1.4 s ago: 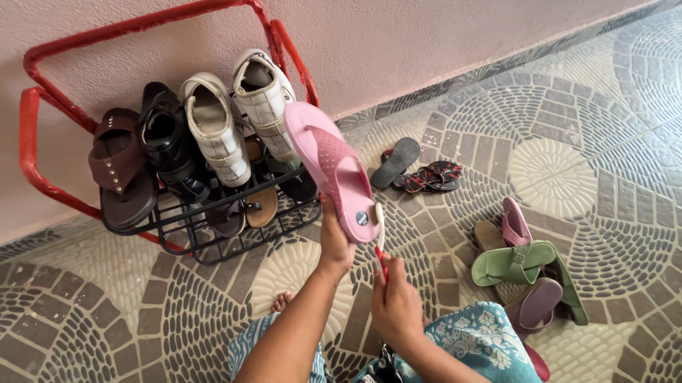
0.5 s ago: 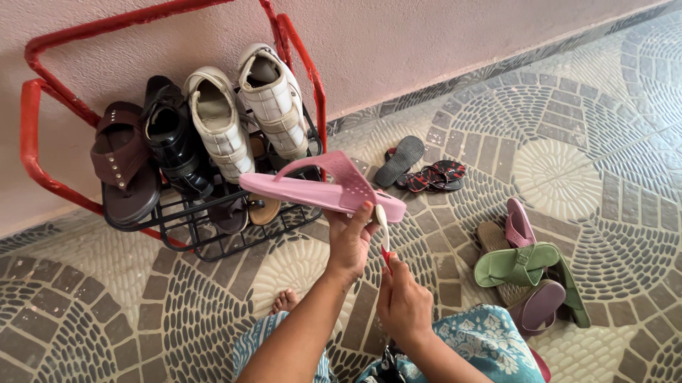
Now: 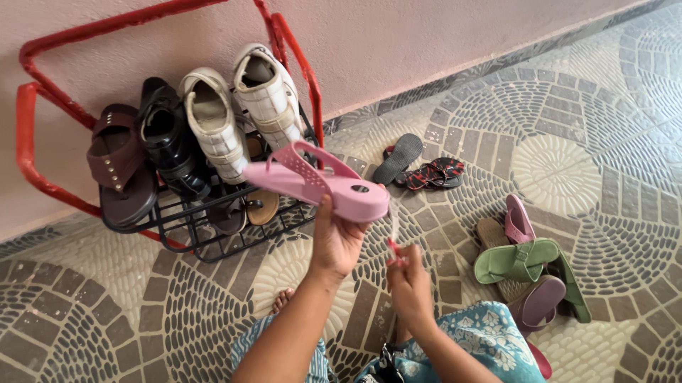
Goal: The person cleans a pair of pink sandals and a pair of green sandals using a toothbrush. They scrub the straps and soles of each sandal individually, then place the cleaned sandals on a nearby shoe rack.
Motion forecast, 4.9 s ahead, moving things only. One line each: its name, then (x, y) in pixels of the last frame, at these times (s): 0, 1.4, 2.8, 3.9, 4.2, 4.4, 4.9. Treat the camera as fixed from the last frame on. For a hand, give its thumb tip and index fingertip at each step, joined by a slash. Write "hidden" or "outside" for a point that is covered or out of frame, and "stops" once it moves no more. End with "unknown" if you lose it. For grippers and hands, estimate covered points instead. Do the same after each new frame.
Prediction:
pink sandal: (318, 184) (374, 206) (404, 220) (380, 202) (370, 194) (360, 218) (360, 250)
red and white toothbrush: (393, 243) (472, 190) (466, 201) (420, 225) (430, 222) (447, 208) (417, 205)
left hand: (325, 197)/(346, 178) (345, 249)/(373, 228) (382, 254)/(396, 204) (375, 231)/(371, 209) (363, 210)/(367, 205) (365, 229)/(363, 228) (337, 244)/(311, 244)
right hand: (394, 261)/(394, 253) (473, 209)/(472, 203) (474, 211)/(476, 206) (429, 239)/(424, 241) (436, 232)/(427, 230) (438, 218)/(437, 221) (411, 215)/(409, 216)

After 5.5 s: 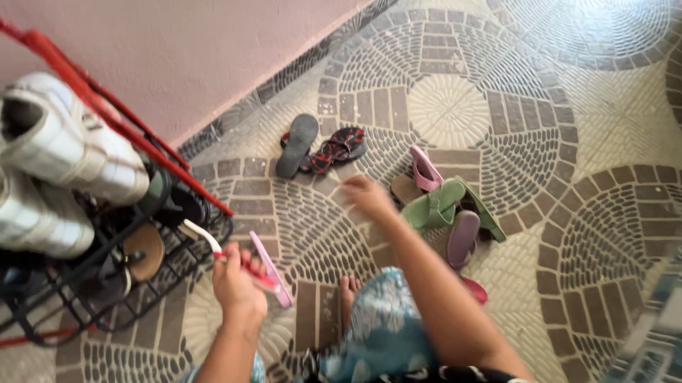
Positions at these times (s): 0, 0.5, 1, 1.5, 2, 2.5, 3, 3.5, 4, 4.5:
pink sandal: (271, 270) (271, 270) (271, 270) (271, 270) (306, 243) (317, 251) stops
pink sandal: (425, 170) (424, 168) (406, 149) (297, 241) (271, 258) (274, 257) (252, 240) (228, 238) (225, 224) (221, 218)
red and white toothbrush: (226, 256) (220, 253) (255, 306) (264, 268) (267, 282) (275, 271) (266, 241) (296, 200) (289, 218) (275, 231)
left hand: (232, 245)/(237, 246) (234, 248)/(235, 243) (262, 289)/(250, 292) (278, 260)/(265, 247) (273, 285)/(262, 270) (285, 284)/(272, 262) (273, 243)/(282, 238) (246, 243)/(229, 244) (175, 245)/(229, 211) (186, 234)/(215, 199)
right hand: (344, 189)/(344, 187) (417, 189)/(424, 174) (403, 172)/(410, 171) (310, 238)/(304, 231) (313, 259)/(310, 241) (311, 286)/(305, 287) (281, 273)/(278, 240) (290, 223)/(300, 210) (274, 233)/(282, 220) (281, 237)/(280, 230)

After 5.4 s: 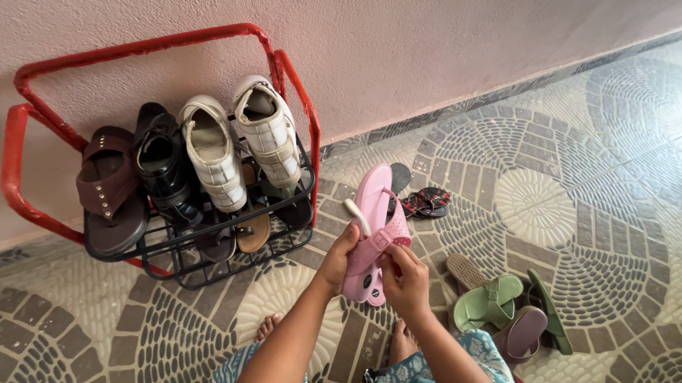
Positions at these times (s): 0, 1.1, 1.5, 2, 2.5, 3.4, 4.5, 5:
pink sandal: (373, 232) (352, 212) (345, 213) (373, 254) (376, 259) (365, 238) (383, 235) (382, 237)
red and white toothbrush: (374, 240) (389, 257) (397, 280) (420, 233) (422, 235) (419, 225) (418, 219) (429, 216)
left hand: (354, 221)/(373, 227) (318, 205)/(357, 197) (312, 204)/(355, 200) (360, 241)/(379, 239) (364, 240)/(385, 245) (339, 222)/(368, 229) (399, 265)/(367, 218) (353, 226)/(390, 234)
right hand: (386, 257)/(385, 250) (400, 277)/(393, 266) (419, 289)/(409, 282) (444, 246)/(426, 233) (453, 239)/(436, 235) (436, 241)/(425, 231) (399, 240)/(403, 227) (408, 236)/(410, 225)

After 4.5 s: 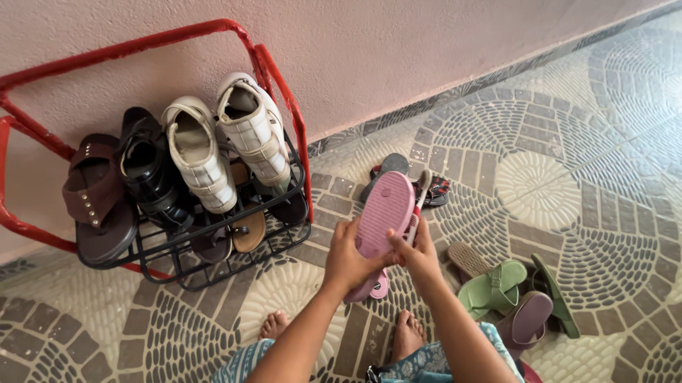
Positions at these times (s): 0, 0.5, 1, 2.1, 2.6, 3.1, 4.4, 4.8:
pink sandal: (380, 229) (379, 231) (371, 231) (381, 241) (370, 231) (349, 218) (370, 238) (368, 237)
red and white toothbrush: (416, 211) (426, 207) (413, 214) (442, 203) (420, 218) (379, 279) (425, 216) (414, 233)
left hand: (398, 258)/(363, 213) (348, 222)/(386, 228) (352, 219)/(366, 213) (352, 225)/(397, 238) (345, 220)/(380, 233) (324, 210)/(362, 214) (350, 227)/(385, 230) (351, 229)/(367, 230)
right hand: (397, 233)/(401, 219) (406, 229)/(407, 217) (427, 228)/(420, 216) (452, 218)/(444, 205) (434, 232)/(424, 223) (390, 278)/(385, 273) (437, 219)/(433, 212) (431, 235)/(425, 226)

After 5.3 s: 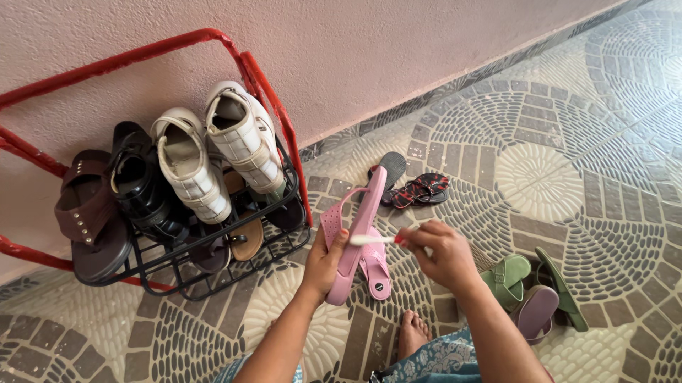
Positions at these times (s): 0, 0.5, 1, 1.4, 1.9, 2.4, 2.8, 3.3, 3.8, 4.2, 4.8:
pink sandal: (353, 235) (363, 242) (358, 237) (358, 236) (338, 207) (326, 209) (347, 220) (322, 224) (337, 229) (333, 218) (348, 221)
red and white toothbrush: (396, 239) (427, 205) (415, 205) (411, 207) (378, 255) (410, 240) (385, 245) (373, 271) (393, 276) (410, 245) (408, 230)
left hand: (343, 231)/(345, 220) (358, 246)/(358, 231) (335, 234)/(353, 234) (333, 234)/(349, 236) (311, 218)/(329, 211) (312, 209)/(334, 206) (333, 215)/(330, 203) (310, 212)/(297, 209) (312, 219)/(323, 212) (309, 210)/(342, 207) (339, 225)/(362, 224)
right hand: (408, 242)/(402, 233) (436, 211)/(435, 205) (426, 220)/(418, 206) (424, 226)/(417, 209) (390, 269)/(381, 253) (415, 249)/(412, 241) (397, 250)/(386, 243) (388, 278)/(376, 268) (403, 276)/(393, 269) (410, 254)/(405, 243) (412, 236)/(410, 227)

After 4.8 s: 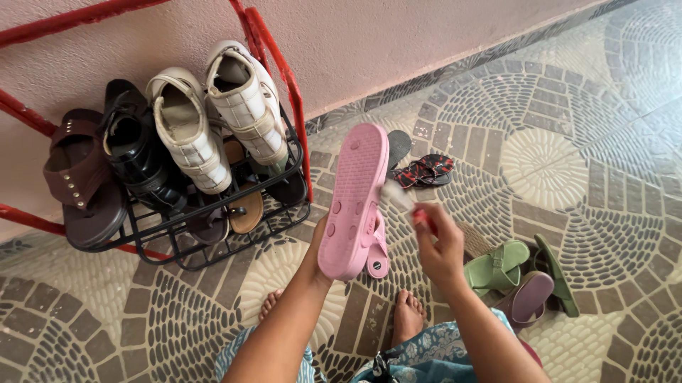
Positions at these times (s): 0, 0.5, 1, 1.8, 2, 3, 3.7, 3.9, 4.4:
pink sandal: (354, 201) (344, 194) (358, 190) (356, 190) (350, 189) (373, 202) (383, 240) (391, 245) (359, 203)
red and white toothbrush: (416, 213) (389, 234) (415, 218) (390, 236) (409, 212) (405, 208) (444, 225) (483, 185) (445, 204)
left hand: (344, 204)/(368, 204) (340, 204)/(365, 206) (366, 226)/(343, 183) (333, 210)/(338, 179) (325, 212)/(363, 189) (346, 207)/(362, 192) (351, 223)/(375, 225) (354, 225)/(382, 241) (322, 193)/(367, 203)
right hand: (419, 220)/(418, 211) (373, 241)/(365, 240) (384, 228)/(387, 217) (391, 240)/(387, 217) (415, 217)/(412, 212) (417, 221)/(414, 217) (462, 228)/(457, 222) (492, 200)/(487, 195) (453, 218)/(448, 209)

